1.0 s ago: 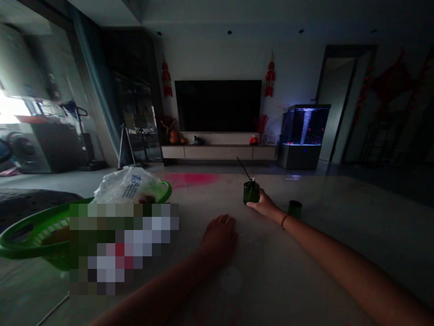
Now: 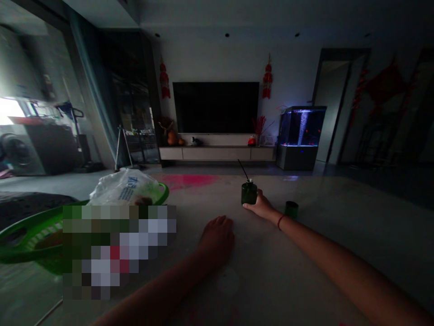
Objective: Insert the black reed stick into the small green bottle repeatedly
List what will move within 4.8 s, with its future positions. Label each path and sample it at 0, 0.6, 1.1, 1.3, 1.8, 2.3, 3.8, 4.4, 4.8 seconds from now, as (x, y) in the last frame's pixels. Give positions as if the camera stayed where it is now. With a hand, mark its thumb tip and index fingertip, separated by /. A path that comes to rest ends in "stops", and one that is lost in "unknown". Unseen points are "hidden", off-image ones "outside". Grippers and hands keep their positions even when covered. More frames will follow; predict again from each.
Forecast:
black reed stick: (243, 170) (246, 172) (248, 173) (255, 174) (257, 175) (259, 175) (258, 174) (256, 171) (256, 171)
right hand: (244, 206)/(252, 191) (244, 208)/(251, 195) (246, 209)/(247, 200) (250, 210)/(248, 201) (247, 208)/(253, 190) (247, 209)/(249, 195) (246, 211)/(246, 201) stops

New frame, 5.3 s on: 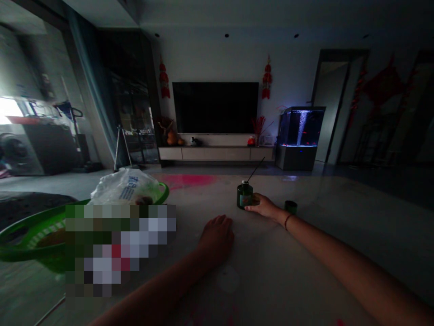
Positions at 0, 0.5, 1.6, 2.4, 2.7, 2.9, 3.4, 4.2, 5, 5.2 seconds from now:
black reed stick: (255, 170) (255, 170) (254, 169) (254, 170) (254, 170) (254, 170) (251, 170) (250, 171) (271, 160) (271, 196)
short white wick stick: (245, 182) (245, 182) (244, 181) (244, 182) (244, 182) (244, 182) (243, 181) (243, 180) (264, 169) (270, 205)
left hand: (231, 232)/(233, 221) (231, 231)/(233, 222) (231, 231)/(232, 222) (209, 219)/(225, 197) (212, 222)/(228, 201) (216, 221)/(219, 214) (215, 221)/(215, 222) stops
right hand: (245, 208)/(246, 199) (245, 208)/(246, 198) (245, 207)/(244, 198) (274, 197)/(251, 186) (274, 206)/(255, 195) (259, 191)/(259, 187) (243, 181)/(241, 178) (242, 174)/(242, 175) (272, 155)/(270, 155) (266, 188)/(266, 189)

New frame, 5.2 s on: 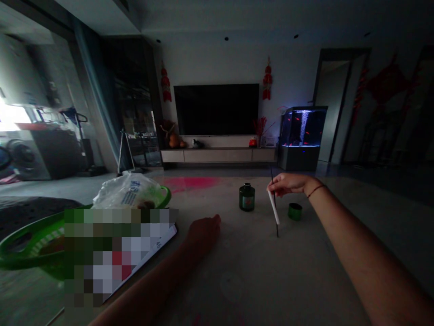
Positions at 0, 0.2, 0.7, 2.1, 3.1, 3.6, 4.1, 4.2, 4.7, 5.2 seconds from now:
black reed stick: (275, 199) (275, 208) (279, 225) stops
short white wick stick: (274, 208) (270, 223) stops
green bottle cap: (294, 212) (294, 212) hidden (248, 182) (247, 183) (247, 183) (247, 183) (247, 183) (247, 183) (251, 186)
right hand: (270, 191)/(269, 192) (271, 200)/(274, 201) unknown

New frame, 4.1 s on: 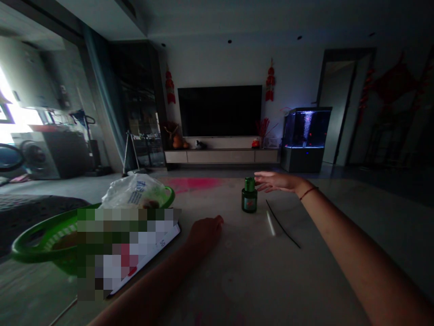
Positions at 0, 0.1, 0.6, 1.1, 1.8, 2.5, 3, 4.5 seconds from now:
small green bottle: (249, 202) (249, 202) (249, 202) (253, 204) (252, 205) (253, 208) (245, 212) (248, 206)
green bottle cap: (250, 185) (250, 185) (250, 185) (253, 187) (252, 188) (253, 190) (245, 193) (248, 188)
left hand: (220, 224)/(221, 225) (220, 224)/(221, 225) (220, 224)/(222, 225) (220, 224)/(222, 224) (220, 224)/(221, 225) (221, 224)/(222, 225) (222, 225)/(222, 224) (234, 202)/(225, 219)
right hand: (256, 179)/(254, 175) (257, 178)/(255, 176) (257, 181)/(255, 180) (255, 183)/(253, 179) (251, 200)/(248, 187) (256, 199)/(251, 191) (247, 202)/(244, 194) (264, 202)/(278, 211)

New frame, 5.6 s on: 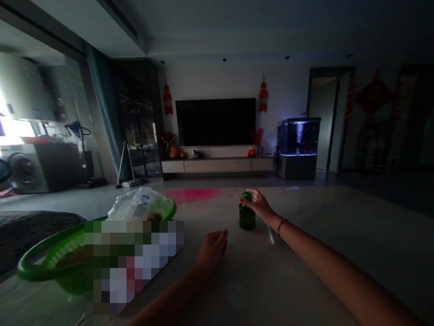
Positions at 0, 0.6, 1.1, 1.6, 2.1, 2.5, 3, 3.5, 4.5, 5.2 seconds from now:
small green bottle: (247, 216) (247, 216) (254, 185) (240, 210) (225, 226) (226, 221) (228, 223) (239, 233) stops
green bottle cap: (247, 197) (247, 199) (256, 167) (238, 187) (225, 199) (229, 191) (237, 195) (253, 214) (255, 217) (253, 219)
left hand: (230, 227)/(224, 248) (231, 226)/(225, 248) (226, 218)/(233, 233) (216, 218)/(232, 228) (214, 218)/(234, 227) (225, 216)/(231, 215) (237, 223)/(229, 214) (249, 240)/(239, 226) (247, 244)/(237, 229) (248, 245)/(238, 230)
right hand: (241, 200)/(246, 190) (239, 208)/(243, 204) (246, 176)/(247, 172) (231, 200)/(229, 194) (216, 215)/(214, 208) (219, 201)/(217, 201) (241, 193)/(238, 186) (249, 209)/(251, 210) (262, 224)/(250, 212) (255, 217)/(255, 216)

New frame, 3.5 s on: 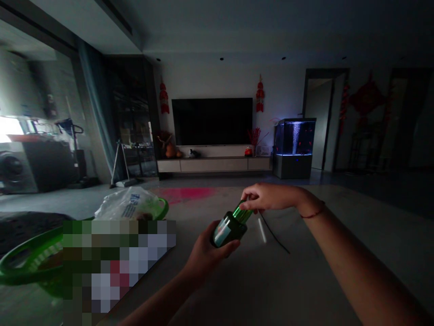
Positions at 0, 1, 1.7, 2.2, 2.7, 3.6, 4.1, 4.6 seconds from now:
right hand: (239, 208)/(242, 209) (252, 223)/(241, 211) (245, 216)/(246, 215) (244, 214)/(252, 218) (259, 226)/(246, 213) (241, 206)/(248, 213) (252, 223)/(241, 205) (252, 221)/(244, 211)

